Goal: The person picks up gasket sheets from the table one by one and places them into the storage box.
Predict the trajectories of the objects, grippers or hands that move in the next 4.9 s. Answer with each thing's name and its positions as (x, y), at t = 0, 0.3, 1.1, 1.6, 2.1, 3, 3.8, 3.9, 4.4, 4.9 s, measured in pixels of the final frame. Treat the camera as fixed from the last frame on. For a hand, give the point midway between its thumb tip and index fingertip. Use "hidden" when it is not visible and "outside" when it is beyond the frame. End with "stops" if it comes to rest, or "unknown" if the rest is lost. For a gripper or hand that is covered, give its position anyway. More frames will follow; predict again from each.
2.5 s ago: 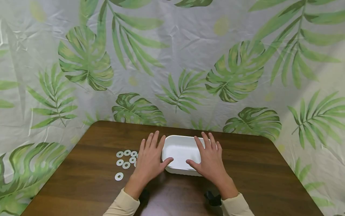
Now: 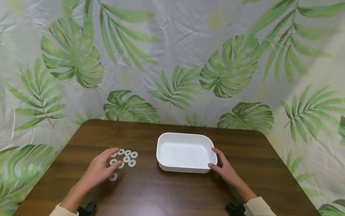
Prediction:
silver ring gasket: (113, 176) (113, 176) (113, 176) (114, 176) (113, 176) (115, 175) (115, 174) (116, 173) (117, 161) (129, 151)
left hand: (124, 155) (119, 168) (118, 176) (117, 175) (119, 176) (120, 176) (121, 174) (122, 173) (123, 160) (133, 152)

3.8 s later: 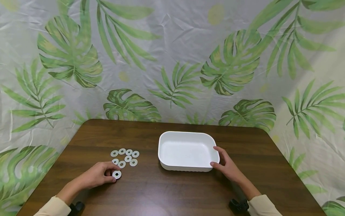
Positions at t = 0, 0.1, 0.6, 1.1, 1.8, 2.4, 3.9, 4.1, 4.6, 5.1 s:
silver ring gasket: (116, 175) (118, 173) (118, 161) (130, 151) (150, 139) (158, 135) (186, 132) (186, 133) (184, 134) (181, 152)
left hand: (123, 174) (123, 173) (124, 160) (134, 152) (155, 140) (162, 135) (189, 133) stops

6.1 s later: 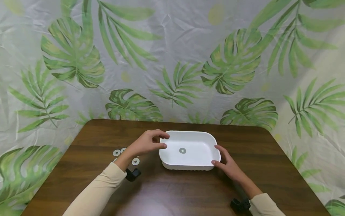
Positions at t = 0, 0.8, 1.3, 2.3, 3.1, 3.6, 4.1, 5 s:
left hand: (171, 141) (125, 146) (119, 146) (121, 154) stops

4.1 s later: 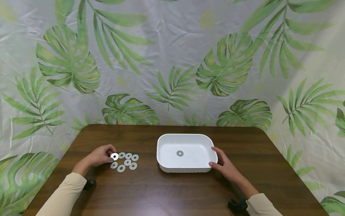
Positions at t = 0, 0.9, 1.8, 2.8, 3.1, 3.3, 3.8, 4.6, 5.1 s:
silver ring gasket: (114, 157) (114, 156) (126, 144) (147, 134) (153, 130) (159, 129) (180, 135) (188, 141) (190, 144)
left hand: (118, 157) (118, 157) (130, 144) (151, 135) (157, 131) (163, 130) (183, 136) (192, 143) (193, 142)

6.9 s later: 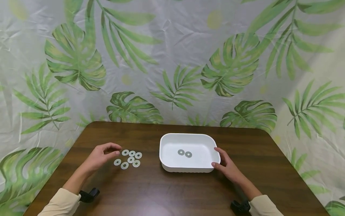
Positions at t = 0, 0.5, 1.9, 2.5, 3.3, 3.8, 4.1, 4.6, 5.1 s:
silver ring gasket: (118, 162) (118, 162) (117, 162) (118, 162) (119, 162) (119, 161) (120, 159) (127, 145) (142, 136)
left hand: (124, 150) (119, 156) (121, 161) (122, 162) (122, 163) (122, 163) (124, 160) (130, 146) (145, 137)

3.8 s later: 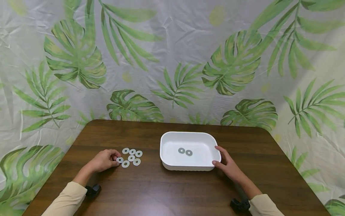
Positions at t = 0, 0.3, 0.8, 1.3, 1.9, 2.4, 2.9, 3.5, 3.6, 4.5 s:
silver ring gasket: (120, 160) (121, 158) (128, 144) (142, 135) (160, 127) (183, 128) (195, 137) (200, 139) (199, 141) (193, 162)
left hand: (123, 161) (124, 159) (130, 145) (145, 136) (163, 128) (185, 129) (197, 138) (202, 139) (203, 140) (180, 136)

